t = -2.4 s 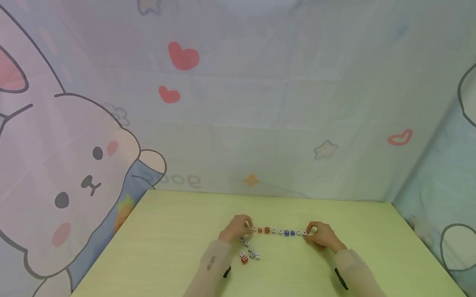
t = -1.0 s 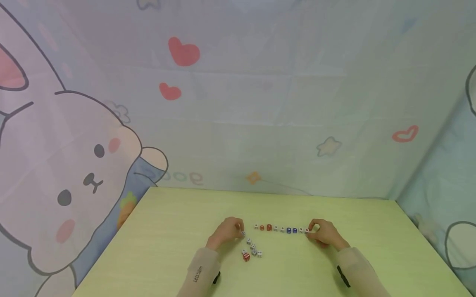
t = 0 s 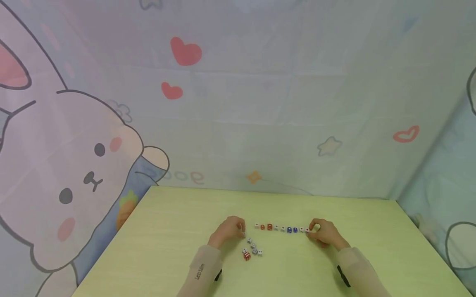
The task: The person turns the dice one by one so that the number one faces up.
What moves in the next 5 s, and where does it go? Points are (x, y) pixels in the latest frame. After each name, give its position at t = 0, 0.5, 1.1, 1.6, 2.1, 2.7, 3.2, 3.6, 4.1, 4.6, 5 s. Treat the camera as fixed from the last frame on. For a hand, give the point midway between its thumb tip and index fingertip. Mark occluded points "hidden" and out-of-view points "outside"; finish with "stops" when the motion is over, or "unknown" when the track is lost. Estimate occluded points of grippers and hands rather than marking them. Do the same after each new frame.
small white die: (245, 234) (244, 233) (244, 232) (242, 232) (244, 228) (249, 224) stops
left hand: (242, 229) (243, 230) (242, 228) (241, 228) (244, 225) (248, 221) (247, 221) (246, 228) (248, 235) (245, 233) (239, 232)

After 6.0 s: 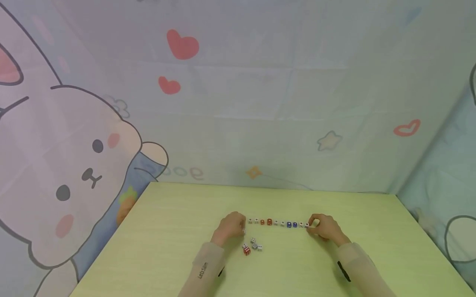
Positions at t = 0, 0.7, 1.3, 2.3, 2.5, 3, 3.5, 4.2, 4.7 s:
small white die: (244, 231) (243, 231) (245, 231) (246, 233) (246, 233) (246, 232) (242, 224) (245, 220) hidden
left hand: (240, 227) (239, 228) (243, 228) (241, 227) (242, 228) (245, 227) (241, 220) (242, 216) (245, 236)

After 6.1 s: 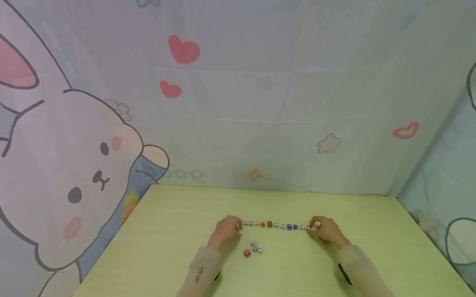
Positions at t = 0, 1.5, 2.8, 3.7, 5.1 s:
left hand: (239, 228) (239, 228) (251, 228) (252, 236) (250, 236)

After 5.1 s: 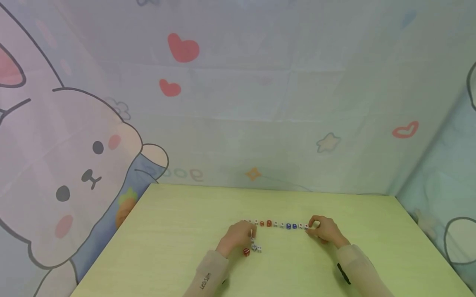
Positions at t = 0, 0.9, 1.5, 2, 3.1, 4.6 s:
small white die: (253, 240) (253, 240) (252, 240) (251, 226) (251, 226) hidden
left hand: (249, 235) (251, 233) (250, 235) (250, 221) (251, 223) (249, 234)

